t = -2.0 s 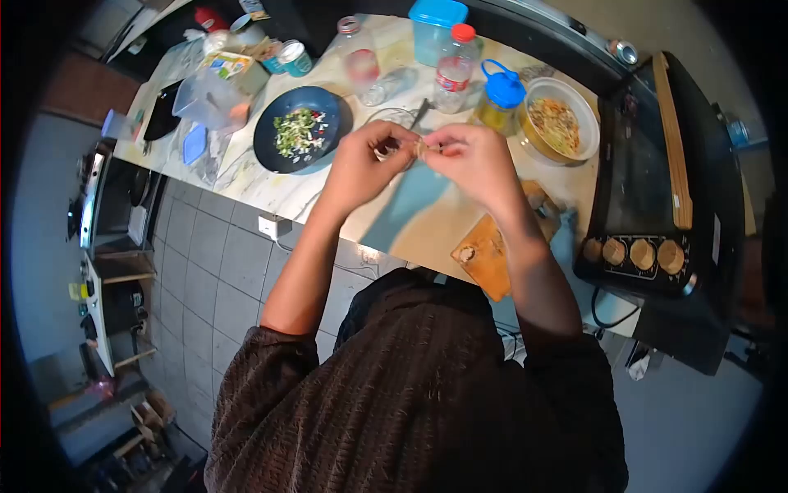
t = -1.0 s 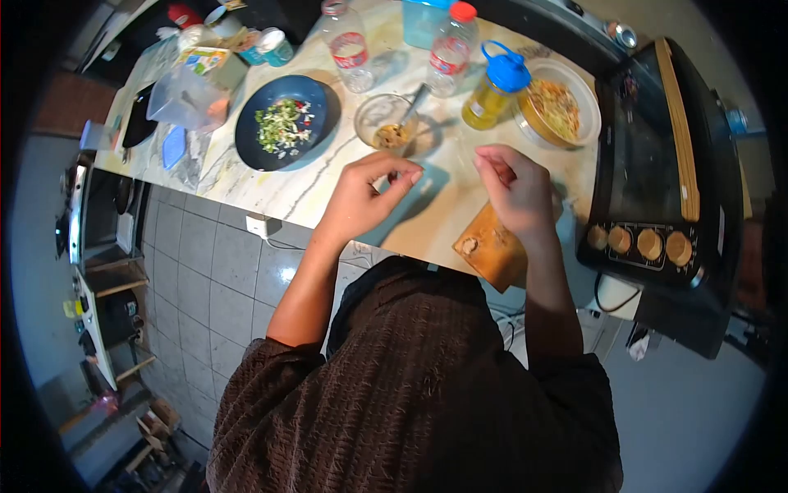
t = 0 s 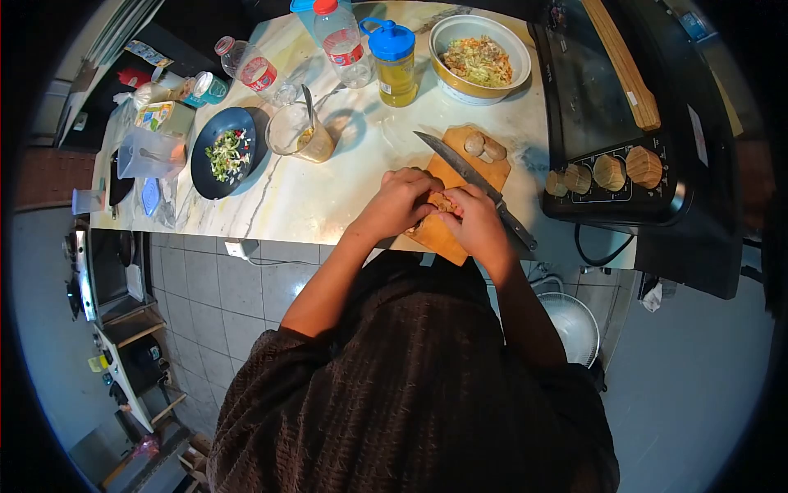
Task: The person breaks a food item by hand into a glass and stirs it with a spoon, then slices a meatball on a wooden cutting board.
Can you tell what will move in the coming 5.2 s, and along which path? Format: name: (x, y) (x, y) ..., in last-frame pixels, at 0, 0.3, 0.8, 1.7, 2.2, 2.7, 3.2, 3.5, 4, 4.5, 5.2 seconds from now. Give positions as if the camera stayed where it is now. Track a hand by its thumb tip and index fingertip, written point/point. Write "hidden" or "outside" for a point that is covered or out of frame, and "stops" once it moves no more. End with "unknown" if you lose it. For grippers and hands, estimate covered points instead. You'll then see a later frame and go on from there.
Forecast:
clear drinking glass: (302, 133) (302, 133) (302, 133) (302, 133) (302, 133) (303, 132) (314, 141) (315, 142) (316, 145) (308, 156) (313, 161)
metal spoon: (310, 113) (310, 113) (310, 113) (310, 113) (310, 113) (269, 123) (295, 138) (302, 139) (306, 150) (305, 163) (319, 167)
second pinch of chopped brown food: (442, 202) (442, 203) (437, 202) (287, 129) (288, 143) hidden hidden hidden hidden hidden hidden
left hand: (433, 213)/(441, 189) (433, 209)/(435, 193) (434, 210)/(439, 201) (282, 138)/(280, 124) (269, 142)/(268, 126) (316, 163)/(283, 117) (332, 159)/(299, 120) (332, 159)/(300, 122) (335, 167)/(300, 123) (326, 177)/(296, 133) (321, 191)/(299, 138)
right hand: (441, 214)/(445, 189) (442, 213)/(444, 196) (445, 210)/(448, 202) (297, 126)/(295, 113) (313, 115)/(320, 110) (278, 117)/(278, 110) (299, 138)/(293, 126) (310, 141)/(307, 131) (304, 157)/(300, 144) (306, 169)/(300, 155) (317, 169)/(315, 162)

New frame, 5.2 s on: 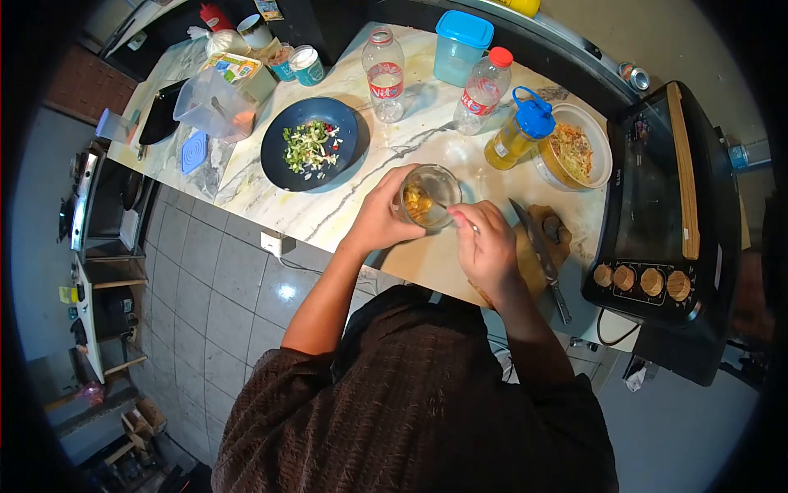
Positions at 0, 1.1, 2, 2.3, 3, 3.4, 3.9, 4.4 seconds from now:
clear drinking glass: (427, 197) (432, 190) (424, 182) (418, 171) (414, 166) stops
metal spoon: (443, 210) (448, 206) (446, 188) (441, 175) (431, 150) stops
kitchen knife: (540, 254) (540, 254) (540, 254) (540, 254) (552, 256) (564, 271) (575, 297) (576, 287)
brown meatball: (550, 223) (550, 223) (550, 223) (550, 223) (550, 223) (556, 230) (551, 241) (524, 269)
left hand: (423, 228)/(420, 169) (426, 224)/(424, 163) (430, 215)/(422, 158) (430, 202)/(419, 148) (464, 230)/(459, 223) (564, 252)/(573, 230) (562, 258)/(565, 241) (530, 283)/(530, 266)
right hand: (455, 216)/(455, 209) (464, 209)/(464, 204) (453, 189)/(455, 179) (450, 184)/(455, 167) (561, 273)/(570, 271) (549, 302)/(564, 292) (554, 308)/(556, 303) (568, 316)/(562, 313)

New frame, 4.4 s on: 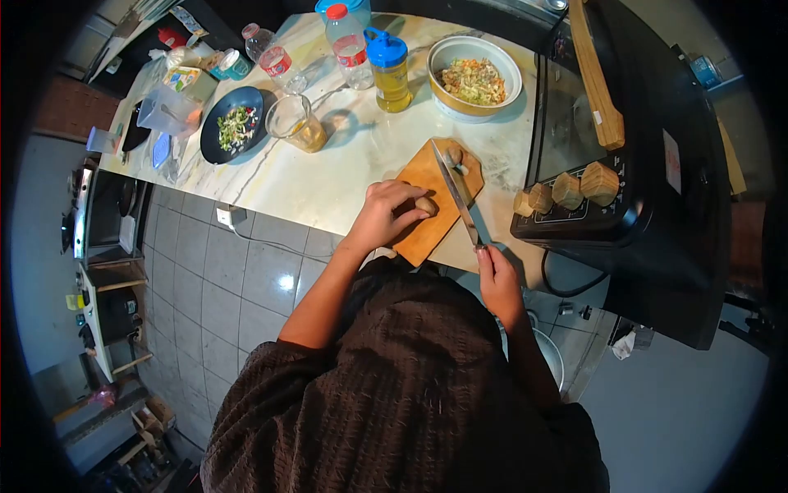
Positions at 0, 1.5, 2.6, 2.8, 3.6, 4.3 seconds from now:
kitchen knife: (462, 207) (447, 216) stops
left hand: (423, 214)/(422, 197) (405, 211)/(427, 203) (412, 213)/(428, 205) stops
right hand: (480, 251)/(478, 251) (467, 247)/(473, 248) (468, 247)/(478, 246) (470, 246)/(479, 246) (465, 249)/(479, 248) (464, 251)/(475, 254)

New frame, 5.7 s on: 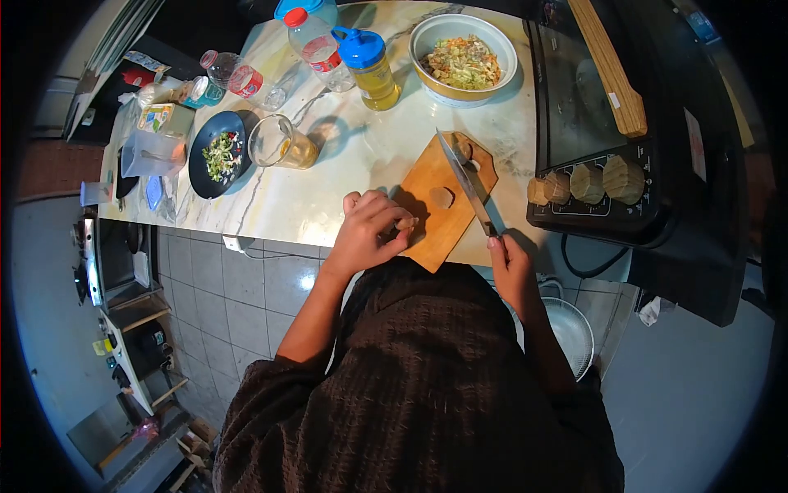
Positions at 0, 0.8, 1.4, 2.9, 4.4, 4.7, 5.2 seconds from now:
kitchen knife: (470, 195) (474, 195) (459, 202) (453, 205) stops
brown meatball: (408, 223) (433, 195) stops
left hand: (404, 234)/(409, 220) (434, 206)/(429, 188) (443, 206)/(428, 198) (436, 199)/(428, 190) stops
right hand: (491, 242)/(494, 250) (493, 240)/(497, 249) (474, 244)/(481, 249) (463, 245)/(474, 251) stops

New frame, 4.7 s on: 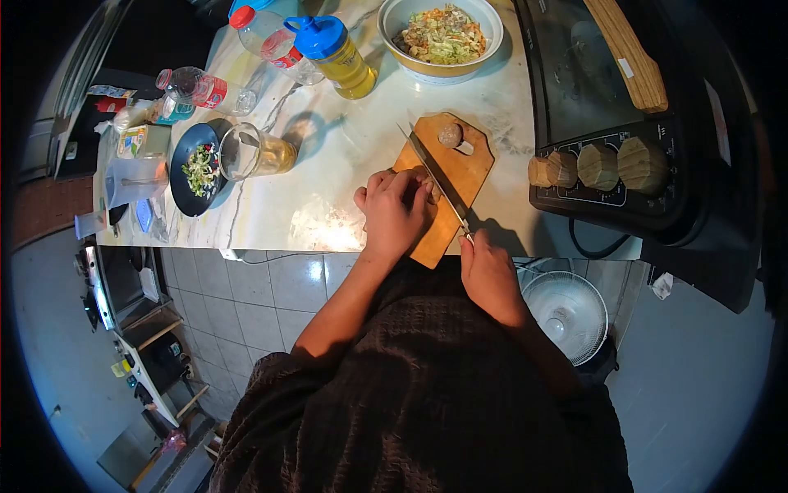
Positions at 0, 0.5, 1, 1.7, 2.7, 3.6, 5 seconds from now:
kitchen knife: (443, 191) (444, 191) (443, 192) (455, 204) (443, 196) (449, 207) (441, 198)

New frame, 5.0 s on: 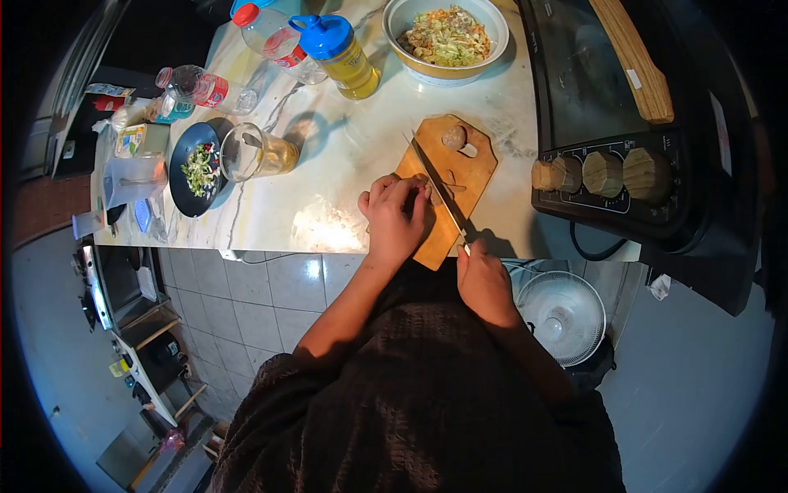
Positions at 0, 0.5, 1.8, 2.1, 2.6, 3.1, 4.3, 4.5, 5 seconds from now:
kitchen knife: (445, 200) (450, 206) (443, 202) (443, 200) (454, 216) (448, 210) (445, 210) (444, 207) (455, 221)
right hand: (460, 249)/(472, 254) (463, 257)/(477, 261) (457, 252)/(471, 257) (458, 250)/(471, 256) (471, 268)/(484, 273) (462, 262)/(476, 268) (459, 262)/(471, 268) (457, 260)/(471, 266) (470, 272)/(483, 279)

